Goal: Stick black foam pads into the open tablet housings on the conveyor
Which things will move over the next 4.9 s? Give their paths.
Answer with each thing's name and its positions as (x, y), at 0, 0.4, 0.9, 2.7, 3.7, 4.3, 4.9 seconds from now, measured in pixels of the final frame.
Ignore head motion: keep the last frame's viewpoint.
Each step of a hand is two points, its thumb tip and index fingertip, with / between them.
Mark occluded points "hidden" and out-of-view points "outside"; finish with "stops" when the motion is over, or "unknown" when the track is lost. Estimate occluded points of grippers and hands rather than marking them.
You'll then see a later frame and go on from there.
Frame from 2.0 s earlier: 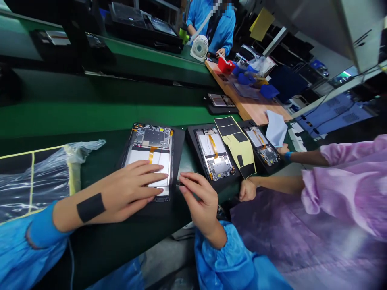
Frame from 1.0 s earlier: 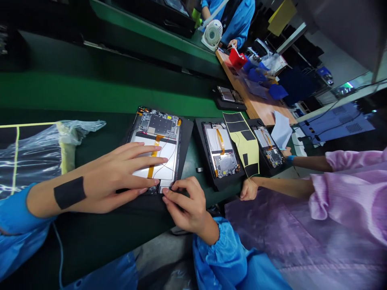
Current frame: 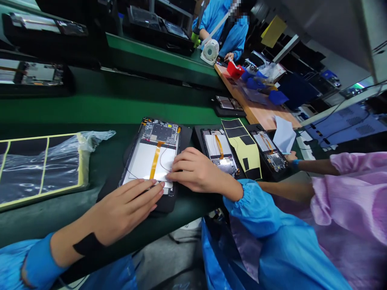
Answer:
narrow black foam strip: hidden hidden hidden (131, 189) (173, 188) (170, 189) (172, 194)
left hand: (149, 199)/(163, 193) (140, 193)/(161, 192) (162, 191)/(166, 193) (160, 192)/(168, 192) (163, 178)/(170, 180) (160, 176)/(170, 182) (170, 177)/(169, 184)
right hand: (172, 176)/(168, 177) (176, 179)/(170, 181) (177, 182)/(172, 184) (136, 182)/(139, 189) (197, 194)/(180, 191) (189, 196)/(172, 191) (204, 198)/(174, 194)

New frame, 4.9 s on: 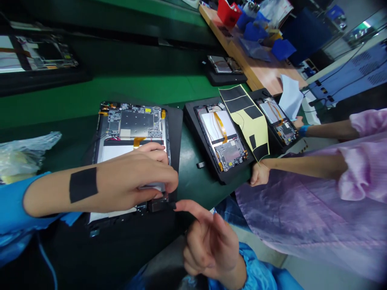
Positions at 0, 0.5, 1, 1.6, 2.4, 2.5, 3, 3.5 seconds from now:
narrow black foam strip: (169, 206) (161, 200) (155, 207) (150, 206) (156, 206) hidden hidden hidden
right hand: (214, 209)/(172, 207) (201, 205)/(158, 199) (204, 221)/(152, 211) (198, 224)/(154, 211) (186, 237)/(201, 199) (174, 225)/(182, 206) (175, 218)/(174, 190) (173, 204)/(167, 182)

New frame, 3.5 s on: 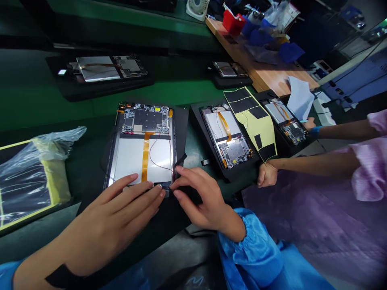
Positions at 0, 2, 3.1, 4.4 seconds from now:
left hand: (150, 216)/(164, 205) (155, 199)/(166, 193) (165, 195)/(171, 191) unknown
right hand: (178, 192)/(173, 167) (204, 192)/(168, 187) (196, 210)/(170, 188) (165, 226)/(167, 189)

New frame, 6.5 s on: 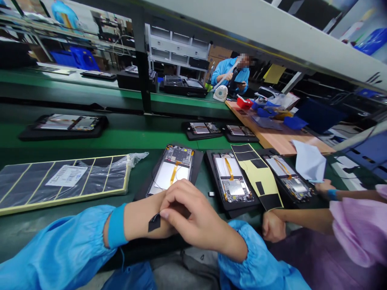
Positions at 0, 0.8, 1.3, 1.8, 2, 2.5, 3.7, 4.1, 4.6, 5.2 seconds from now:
black foam pad: (155, 222) (178, 203) (205, 194) (190, 188) (190, 186) hidden (195, 182) (194, 182) (193, 179) (190, 179)
small black foam piece: hidden hidden (147, 164) hidden hidden hidden (201, 171) (201, 169) stops
right hand: (162, 210)/(165, 217) (185, 198)/(186, 204) (211, 191)/(211, 195) (187, 190)/(196, 174) (190, 189)/(198, 175) (190, 193)/(197, 179) (190, 189)/(197, 179) (190, 190)/(195, 178) (189, 187)/(194, 175) (190, 184)/(192, 181)

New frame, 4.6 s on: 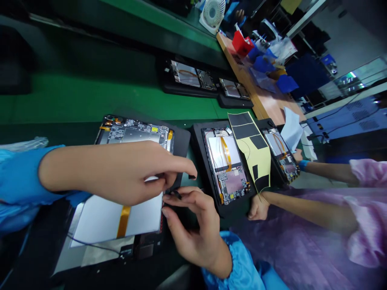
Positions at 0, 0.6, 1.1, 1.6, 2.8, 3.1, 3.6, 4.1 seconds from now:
black foam pad: (175, 194) (169, 195) (164, 195) (163, 194) (169, 183) (168, 186) (166, 192) (166, 192)
small black foam piece: (192, 177) (191, 172) (188, 168) (186, 168) (189, 156) hidden hidden hidden
left hand: (159, 181)/(186, 191) (162, 180)/(176, 189) (164, 179)/(180, 183) (159, 177)/(177, 183) (165, 169)/(186, 168) (136, 201)/(176, 196) (116, 219)/(162, 209) (121, 210)/(156, 203)
right hand: (168, 210)/(178, 199) (169, 220)/(175, 214) (169, 202)/(168, 203) (168, 198)/(165, 199) (170, 190)/(171, 179) (169, 188)/(161, 186) (171, 219)/(162, 196) (162, 218)/(161, 194)

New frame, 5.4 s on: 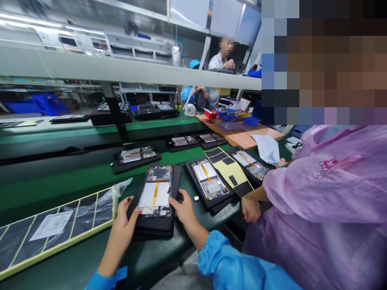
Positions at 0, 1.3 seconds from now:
open tablet housing on black foam tray: (156, 192) (157, 120)
small black foam piece: (129, 201) (135, 168)
left hand: (137, 203)/(131, 199) (133, 168)/(138, 173)
right hand: (168, 197)/(174, 189) (146, 125)/(147, 125)

